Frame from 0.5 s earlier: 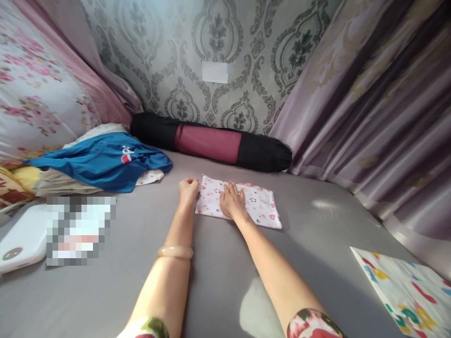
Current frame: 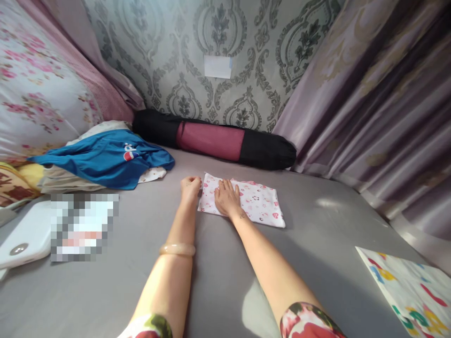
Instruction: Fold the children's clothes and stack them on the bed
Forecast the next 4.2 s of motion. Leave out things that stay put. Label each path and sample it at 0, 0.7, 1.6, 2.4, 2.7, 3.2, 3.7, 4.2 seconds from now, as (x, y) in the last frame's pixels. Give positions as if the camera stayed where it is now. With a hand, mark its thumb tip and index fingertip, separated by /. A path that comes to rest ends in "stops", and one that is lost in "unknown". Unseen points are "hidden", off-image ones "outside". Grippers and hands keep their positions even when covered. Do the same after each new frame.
left hand: (199, 179)/(202, 181) (198, 178)/(200, 179) (195, 175)/(196, 175) (222, 190)/(223, 187) (225, 191)/(225, 186) (229, 195)/(229, 190) stops

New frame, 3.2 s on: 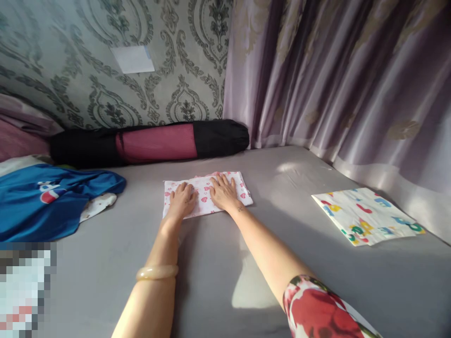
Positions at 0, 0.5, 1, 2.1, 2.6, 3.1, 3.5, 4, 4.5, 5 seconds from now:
white and pink patterned children's garment: (206, 194) (206, 194) (206, 194) (209, 195) (207, 194) (206, 188) (208, 193) (213, 230) (212, 226) (211, 223)
left hand: (195, 193)/(194, 188) (195, 192)/(195, 188) (195, 193)/(194, 188) (185, 185)/(187, 181) (185, 187)/(184, 183) unknown
right hand: (211, 187)/(211, 178) (222, 181)/(224, 174) (229, 179)/(230, 173) (236, 177)/(233, 171) (236, 177)/(234, 173) (244, 166)/(239, 161) (258, 182)/(249, 179) (271, 230)/(256, 232) (241, 218)/(228, 215) (213, 217)/(209, 204)

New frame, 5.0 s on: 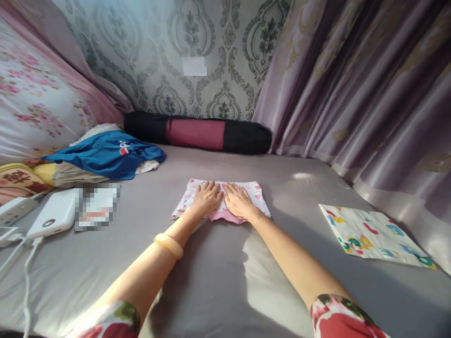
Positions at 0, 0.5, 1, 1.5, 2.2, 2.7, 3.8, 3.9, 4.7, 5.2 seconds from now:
left hand: (221, 193)/(220, 187) (206, 190)/(206, 185) (195, 191)/(197, 184) (209, 188)/(207, 184) (212, 191)/(211, 185) (215, 194)/(213, 188) (201, 185)/(203, 185) (197, 185)/(200, 185) (184, 183)/(188, 181) (181, 182)/(184, 181)
right hand: (226, 196)/(225, 186) (242, 192)/(244, 185) (252, 193)/(253, 186) (241, 190)/(244, 184) (238, 192)/(240, 184) (236, 194)/(237, 187) (218, 197)/(220, 187) (216, 199)/(219, 189) (209, 194)/(213, 185) (201, 191)/(204, 184)

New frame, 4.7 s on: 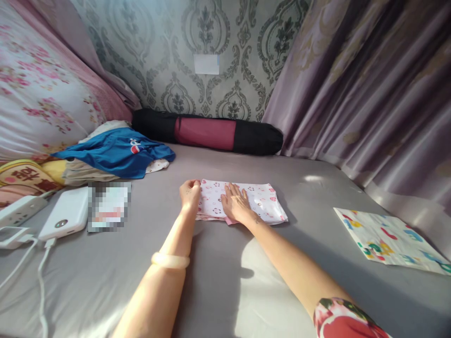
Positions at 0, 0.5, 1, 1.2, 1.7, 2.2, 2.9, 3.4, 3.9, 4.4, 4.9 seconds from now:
left hand: (198, 183)/(201, 182) (196, 182)/(198, 181) (191, 179)/(191, 180) (190, 179)/(189, 179) (183, 178)/(182, 178) (186, 178)/(185, 178) (193, 179)/(193, 178) (193, 180)/(194, 178) stops
right hand: (223, 196)/(226, 187) (216, 193)/(217, 185) (209, 192)/(211, 184) (206, 193)/(209, 185) (197, 191)/(201, 182) (202, 191)/(206, 181) (220, 193)/(222, 185) (231, 195)/(233, 187) (245, 198)/(244, 190) (249, 196)/(247, 189) (254, 195)/(254, 188)

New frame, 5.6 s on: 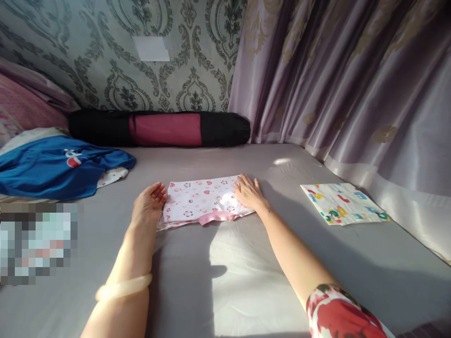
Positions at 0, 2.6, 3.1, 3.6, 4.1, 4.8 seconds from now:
white and pink patterned children's garment: (207, 200) (218, 200) (306, 195) (363, 200) (362, 203) (351, 206)
left hand: (160, 187)/(159, 185) (185, 185)/(178, 189) (271, 185)/(261, 184) (330, 190)/(314, 191) (328, 197)/(314, 198) (330, 211)/(321, 215)
right hand: (235, 184)/(238, 177) (250, 184)/(259, 184) (330, 180)/(336, 184) (384, 182)/(394, 185) (388, 187)/(391, 189) (378, 195)/(370, 194)

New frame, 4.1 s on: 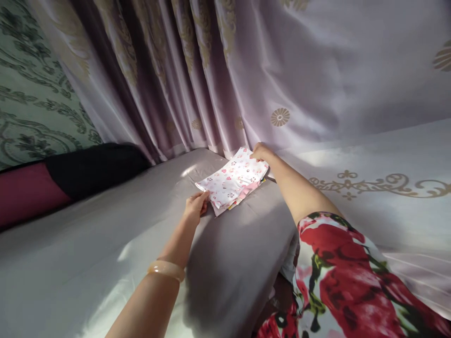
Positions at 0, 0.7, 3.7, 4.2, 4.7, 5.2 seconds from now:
left hand: (213, 190)/(208, 195) (219, 199)/(215, 207) unknown
right hand: (251, 159)/(253, 159) (249, 167)/(247, 168) unknown

